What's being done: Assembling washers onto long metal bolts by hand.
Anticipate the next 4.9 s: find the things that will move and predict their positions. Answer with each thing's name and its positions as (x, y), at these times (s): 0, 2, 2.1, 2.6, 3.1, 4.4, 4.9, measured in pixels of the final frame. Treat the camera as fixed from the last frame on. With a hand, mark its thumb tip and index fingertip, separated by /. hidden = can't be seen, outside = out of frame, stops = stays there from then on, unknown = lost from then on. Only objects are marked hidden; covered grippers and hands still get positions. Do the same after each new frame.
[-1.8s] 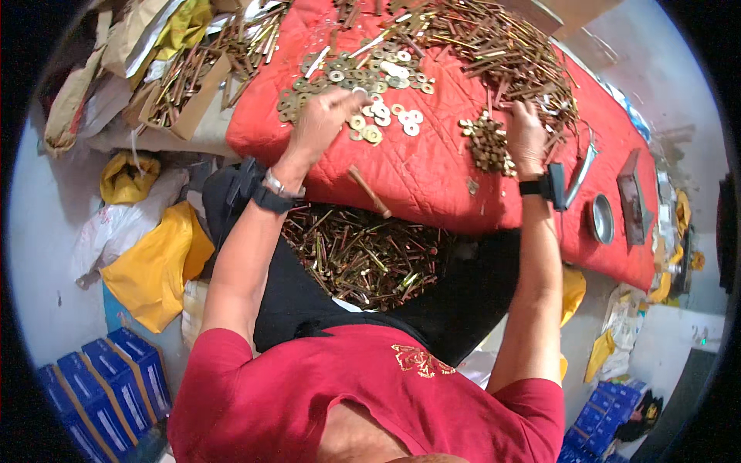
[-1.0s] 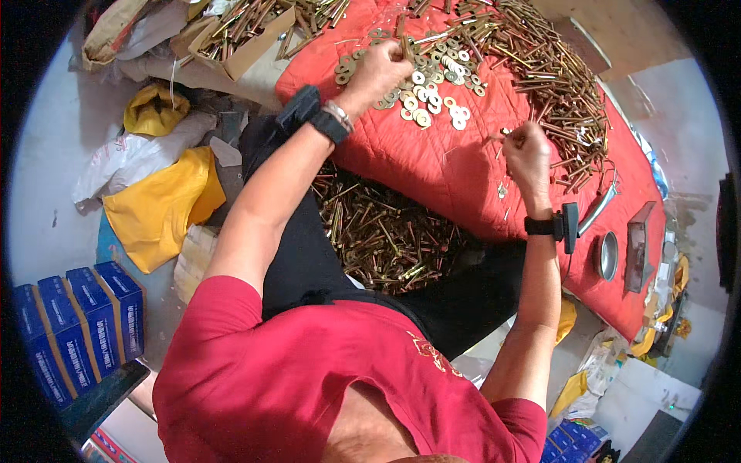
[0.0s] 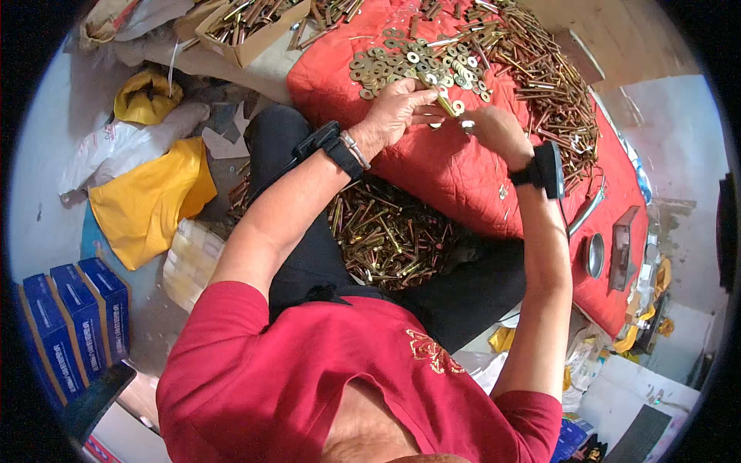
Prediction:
long brass bolt: (470, 126) (450, 118) (462, 121) (465, 125) (457, 128) (467, 122) (466, 119)
small brass nut: hidden (492, 123) (477, 120) (483, 125) (483, 124) (482, 123) (478, 119)
left hand: (437, 91)/(443, 92) (446, 114)/(448, 118) (450, 122)/(450, 123) (454, 123)/(452, 128) (452, 121)/(456, 134) (460, 126)/(456, 124) (458, 119)/(455, 119)
right hand: (473, 128)/(468, 121) (495, 126)/(496, 118) (480, 127)/(481, 117) (486, 122)/(484, 128) (484, 126)/(485, 121) (487, 118)/(482, 130) (489, 110)/(486, 119)

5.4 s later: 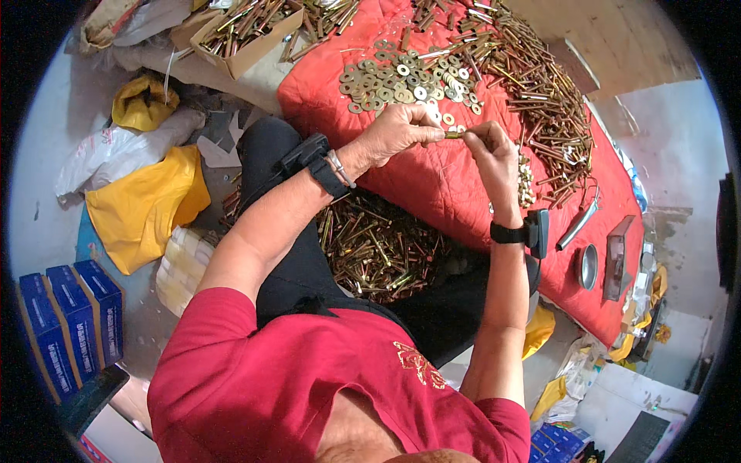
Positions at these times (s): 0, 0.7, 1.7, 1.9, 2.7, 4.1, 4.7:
long brass bolt: (450, 135) (414, 170) hidden hidden hidden hidden hidden
long brass bolt: hidden hidden (516, 128) (517, 128) (472, 140) (452, 135) (439, 121)
brass sleeve tubes: hidden hidden (432, 54) (426, 70) (417, 100) (423, 110) (420, 109)
left hand: (440, 134)/(437, 135) (441, 122)/(438, 127) (439, 62)/(436, 61) (429, 66)/(432, 64) (419, 91)/(422, 92) (421, 96)/(430, 100) (430, 107)/(435, 108)
right hand: (468, 131)/(472, 137) (507, 130)/(515, 141) (517, 141)/(523, 135) (514, 139)/(520, 134) (476, 142)/(478, 138) (456, 140)/(454, 133) (452, 126)/(456, 114)

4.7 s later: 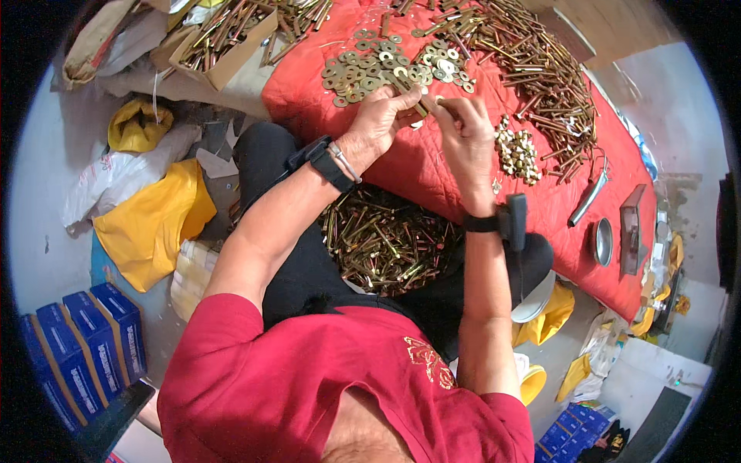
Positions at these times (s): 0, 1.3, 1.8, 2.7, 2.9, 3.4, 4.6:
long brass bolt: (426, 104) (434, 111) (427, 117) (439, 118) (442, 116) (432, 120) (400, 207)
left hand: (415, 91)/(420, 91) (428, 106)/(429, 111) (427, 107)/(435, 120) (431, 115)/(431, 115) (430, 114)/(430, 113) (428, 115)/(429, 114) (434, 125)/(433, 134)
right hand: (439, 107)/(442, 95) (455, 111)/(456, 95) (460, 107)/(459, 100) (461, 107)/(461, 106) (469, 107)/(469, 118) (457, 110)/(462, 116) (550, 167)/(550, 154)

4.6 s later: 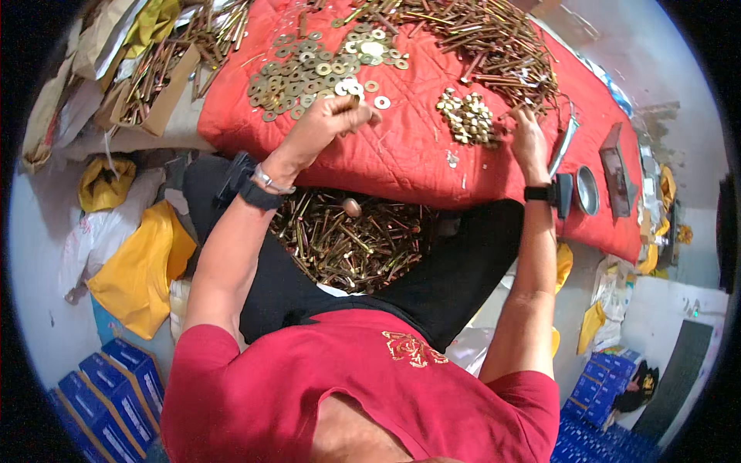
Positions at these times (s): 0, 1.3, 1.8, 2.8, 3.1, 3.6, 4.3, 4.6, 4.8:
long brass bolt: hidden (401, 112) (403, 104) (379, 107) (377, 85) (389, 99) (373, 112) (391, 116) (384, 111)
small brass nut: hidden hidden hidden hidden hidden hidden (400, 98) (409, 110) (401, 104)
left hand: (369, 114)/(372, 124) (337, 80)/(340, 82) (329, 80)/(340, 76) (359, 94)/(366, 92) (367, 77)/(372, 71) (390, 97)/(396, 98) (368, 111)/(376, 122) (374, 114)/(381, 127) (374, 115)/(379, 126)
right hand: (515, 128)/(512, 114) (406, 109)/(410, 106) (403, 116)/(397, 104) (415, 47)/(403, 46) (481, 70)/(476, 62) (460, 93)/(451, 83) (400, 106)/(396, 88) (408, 106)/(411, 110) (406, 89)/(409, 98)

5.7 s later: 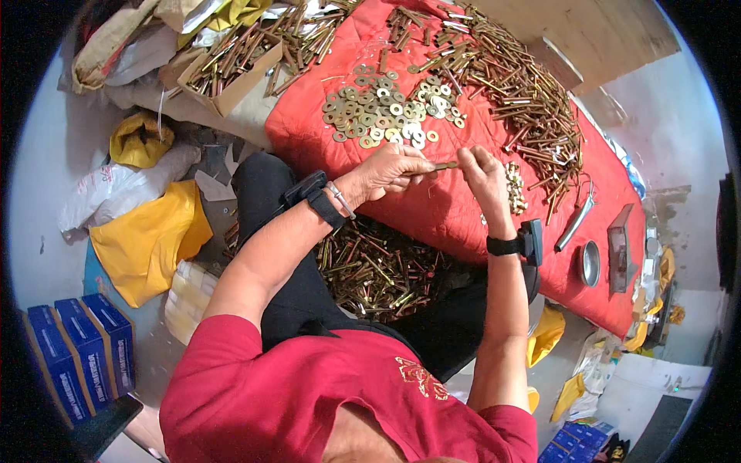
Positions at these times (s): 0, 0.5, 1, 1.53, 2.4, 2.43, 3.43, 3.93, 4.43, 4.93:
long brass bolt: hidden hidden hidden (471, 129) (459, 152) (460, 149) (432, 137) (398, 122) (424, 130) (435, 143)
brass sleeve tube: hidden hidden hidden (413, 79) (401, 104) (400, 103) (416, 123) hidden hidden hidden
left hand: (429, 164)/(427, 173) (426, 165)/(425, 178) (464, 82)/(454, 78) (415, 95)/(414, 78) (405, 115)/(408, 108) (404, 115)/(407, 108) (418, 126)/(422, 118) (397, 114)/(411, 119) (418, 128)/(427, 138) (428, 146)/(432, 147)
right hand: (452, 162)/(460, 162) (468, 148)/(467, 159) (503, 134)/(507, 135) (474, 135)/(474, 127) (463, 150)/(462, 144) (462, 150)/(462, 144) (446, 150)/(442, 140) (501, 135)/(500, 132) (493, 139)/(492, 132) (451, 145)/(447, 132)

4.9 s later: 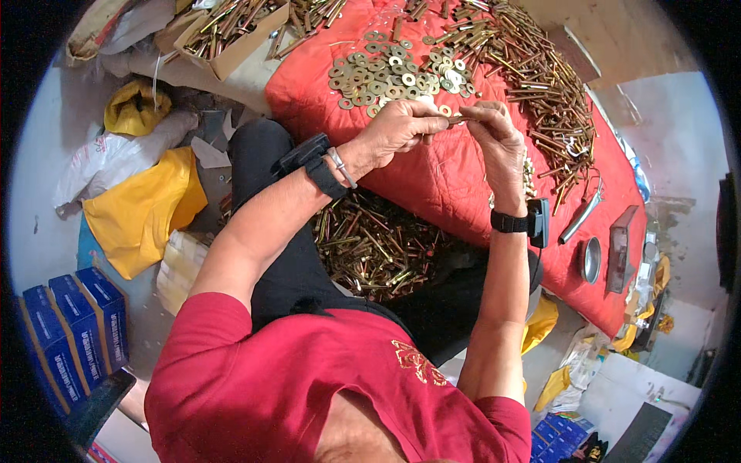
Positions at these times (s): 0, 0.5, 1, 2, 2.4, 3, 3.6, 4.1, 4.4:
long brass bolt: (452, 119) (451, 130) (457, 124) (451, 125) (448, 144) hidden hidden hidden hidden
long brass bolt: hidden hidden hidden hidden hidden hidden hidden (480, 118) (476, 135)
bunch of brass tubes: hidden hidden hidden hidden (473, 35) (481, 43) (468, 47) (437, 46) (437, 46)
small brass nut: (463, 117) (470, 125) (471, 123) (464, 123) (464, 147) hidden hidden hidden hidden
left hand: (443, 121)/(448, 123) (445, 126)/(452, 134) (448, 123)/(446, 132) (441, 122)/(443, 132) (442, 133)/(437, 146) (494, 45)/(470, 17) (453, 44)/(456, 33) (420, 12)/(418, 13) outside
right hand: (468, 123)/(465, 109) (477, 125)/(478, 124) (478, 115)/(479, 112) (468, 120)/(476, 120) (481, 112)/(485, 127) (527, 104)/(526, 87) (516, 122)/(514, 117) (489, 120)/(493, 115) (483, 137)/(487, 134)

